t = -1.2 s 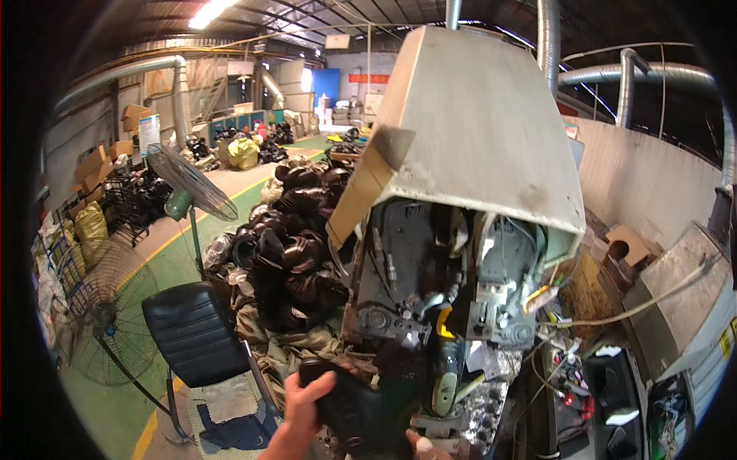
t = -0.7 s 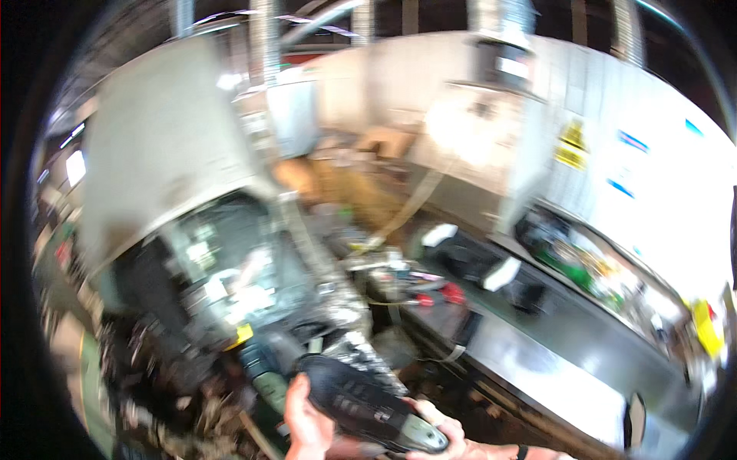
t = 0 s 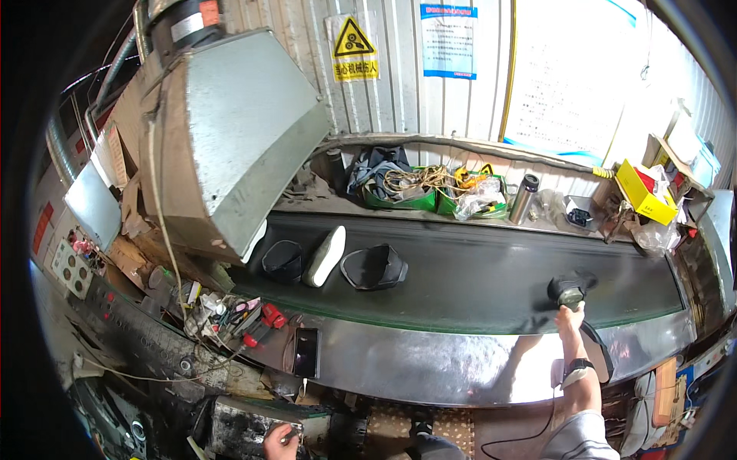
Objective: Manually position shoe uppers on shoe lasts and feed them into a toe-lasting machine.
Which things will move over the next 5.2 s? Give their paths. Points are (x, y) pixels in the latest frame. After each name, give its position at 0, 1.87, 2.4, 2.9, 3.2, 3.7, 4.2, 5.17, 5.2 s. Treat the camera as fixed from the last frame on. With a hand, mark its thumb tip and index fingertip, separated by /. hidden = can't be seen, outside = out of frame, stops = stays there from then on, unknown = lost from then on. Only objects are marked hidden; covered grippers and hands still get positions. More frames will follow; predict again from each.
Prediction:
black loafer on green last: (567, 290) (599, 257) stops
left hand: (296, 437)/(288, 425) (245, 412)/(240, 400) (343, 382)/(343, 364) (476, 351)/(480, 336) (481, 328)/(485, 313) (439, 325)/(443, 309) (388, 335)/(392, 314) (449, 399)/(449, 345) (449, 399)/(448, 346)
right hand: (564, 304)/(576, 297) (441, 406)/(452, 385) (417, 406)/(431, 377) (516, 394)/(513, 375) (514, 379)/(511, 357) (505, 365)/(501, 347) (473, 373)/(482, 349) (454, 401)/(477, 369) (454, 402)/(477, 370)

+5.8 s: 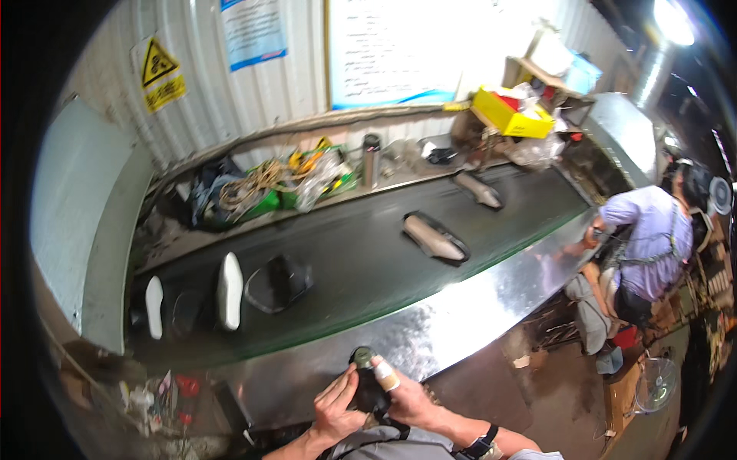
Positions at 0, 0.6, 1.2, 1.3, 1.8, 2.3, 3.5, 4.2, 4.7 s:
black loafer on green last: (367, 383) (407, 358) (388, 259) (393, 258) (413, 257) stops
black leather shoe upper: (278, 283) (278, 283) (278, 283) (278, 283) (278, 283) (311, 322) (391, 348) (400, 355) (396, 357)
green shoe last with white insole: (229, 291) (229, 291) (229, 291) (229, 291) (229, 291) (229, 291) (309, 350) (336, 368) (336, 368)
left hand: (359, 400)/(354, 372) (342, 394)/(341, 388) (301, 433)/(292, 424) (294, 443)/(275, 429) (290, 457)/(286, 450) (272, 415)/(269, 408) (316, 392)/(324, 378) (323, 394)/(309, 373) (312, 375)/(312, 368)
right hand: (380, 397)/(376, 365) (418, 361)/(440, 330) (410, 248)/(424, 244) (417, 245)/(442, 234) (326, 280)/(343, 265) (336, 323)/(343, 308) (423, 354)/(411, 349) (429, 361)/(415, 358) (433, 365)/(425, 359)

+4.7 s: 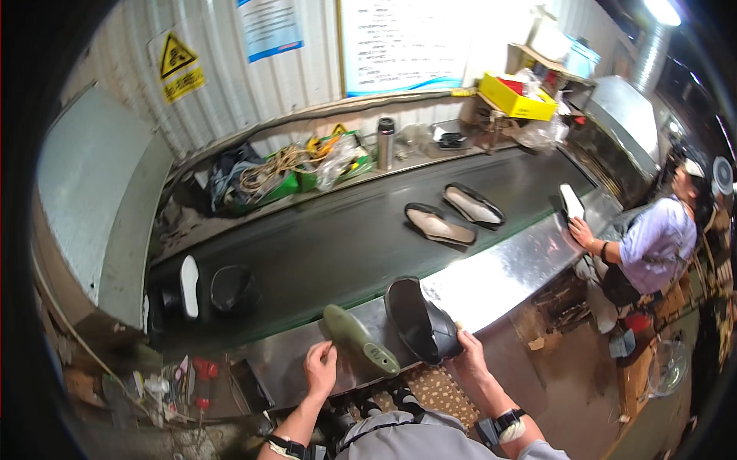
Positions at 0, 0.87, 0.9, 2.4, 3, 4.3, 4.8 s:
black leather shoe upper: (421, 322) (368, 355) (371, 358) hidden hidden hidden hidden
green shoe last with white insole: (360, 340) (398, 382) (403, 385) outside outside stops
left hand: (336, 349)/(335, 343) (339, 328)/(339, 333) (340, 329)/(339, 335) unknown
right hand: (456, 335)/(447, 330) (396, 402)/(405, 362) (399, 402)/(406, 363) outside outside outside outside

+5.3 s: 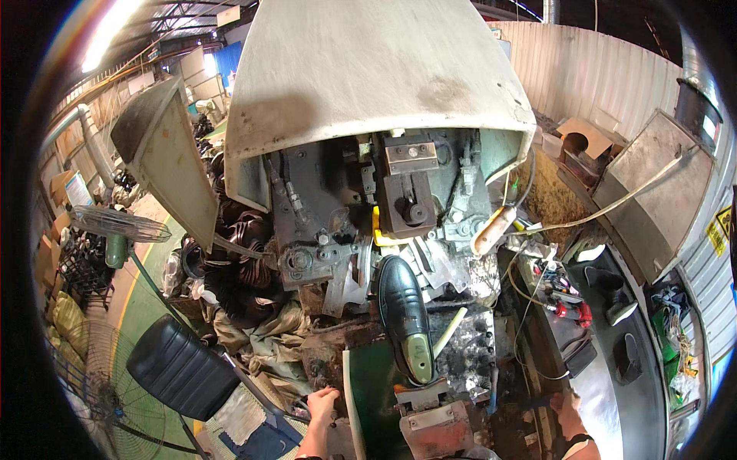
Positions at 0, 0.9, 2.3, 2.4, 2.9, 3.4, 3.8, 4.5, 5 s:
black leather shoe upper: (628, 358) (628, 358) outside outside (618, 448) (598, 424) (596, 424) (580, 437) (580, 438)
green shoe last with white insole: (621, 312) (621, 312) (625, 327) (632, 344) (613, 422) (594, 450) (590, 448) outside outside
left hand: (337, 392)/(333, 388) (543, 416)/(545, 412) (605, 339)/(617, 323) (611, 349)/(624, 342) (580, 458)/(584, 459) (611, 404)/(606, 406) (608, 399)/(604, 396) (594, 418)/(590, 409) (606, 407)/(596, 403)
right hand: (565, 388)/(564, 390) (596, 412)/(599, 410) outside outside outside outside/(581, 452) (573, 448)/(596, 444) outside/(587, 457) (595, 439)/(588, 435)

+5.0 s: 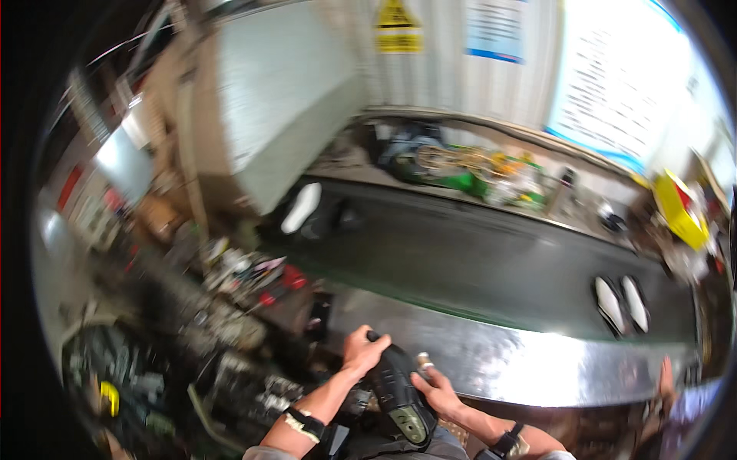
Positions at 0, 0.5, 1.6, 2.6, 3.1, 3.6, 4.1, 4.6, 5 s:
black leather shoe upper: (395, 385) (247, 415) (173, 411) (186, 422) (181, 419) (183, 417) (171, 414) stops
green shoe last with white insole: (409, 424) (296, 449) (199, 440) (206, 450) (202, 450) (218, 446) (196, 446) (190, 447) (188, 448)
left hand: (387, 338)/(375, 340) (175, 400)/(162, 410) (167, 433)/(171, 429) (180, 436)/(183, 437) (174, 433)/(179, 428) outside (172, 439)/(178, 430) (179, 440)/(183, 426) (183, 438)/(187, 424)
right hand: (412, 375)/(411, 367) (255, 407)/(255, 392) (180, 406)/(186, 397) (179, 410)/(181, 397) (174, 409)/(176, 402) (198, 410)/(207, 400) (177, 410)/(184, 426) (182, 412)/(187, 428) (189, 411)/(192, 426)

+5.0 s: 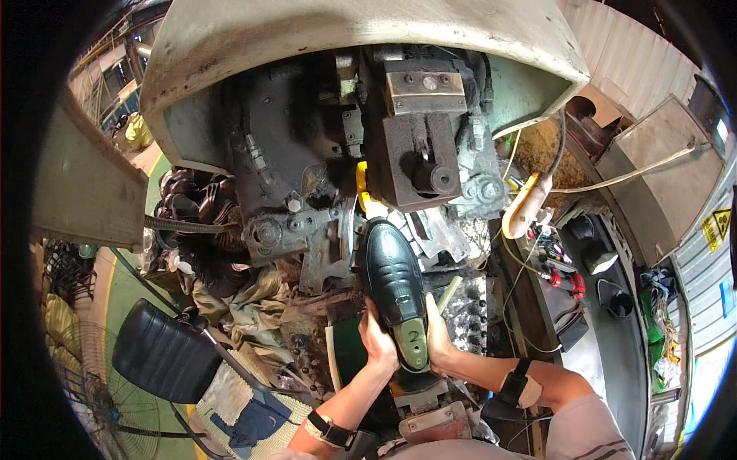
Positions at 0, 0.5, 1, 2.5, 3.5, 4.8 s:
black leather shoe upper: hidden hidden (353, 447) (616, 454) stops
black leather shoe upper: (614, 300) (614, 300) (614, 300) (614, 300) (619, 370) (602, 425)
green shoe last with white insole: (602, 262) (602, 262) (602, 262) (602, 262) (602, 262) (591, 405)
left hand: (361, 300)/(384, 292) (372, 400)/(375, 393) (351, 443)/(342, 419) (519, 395)/(525, 384) (623, 357)/(627, 354) (572, 436)/(575, 440)
right hand: (430, 295)/(399, 304) (475, 299)/(469, 295) (460, 325)/(454, 307) (611, 438)/(612, 440) (605, 412)/(595, 421) (593, 456)/(588, 446)

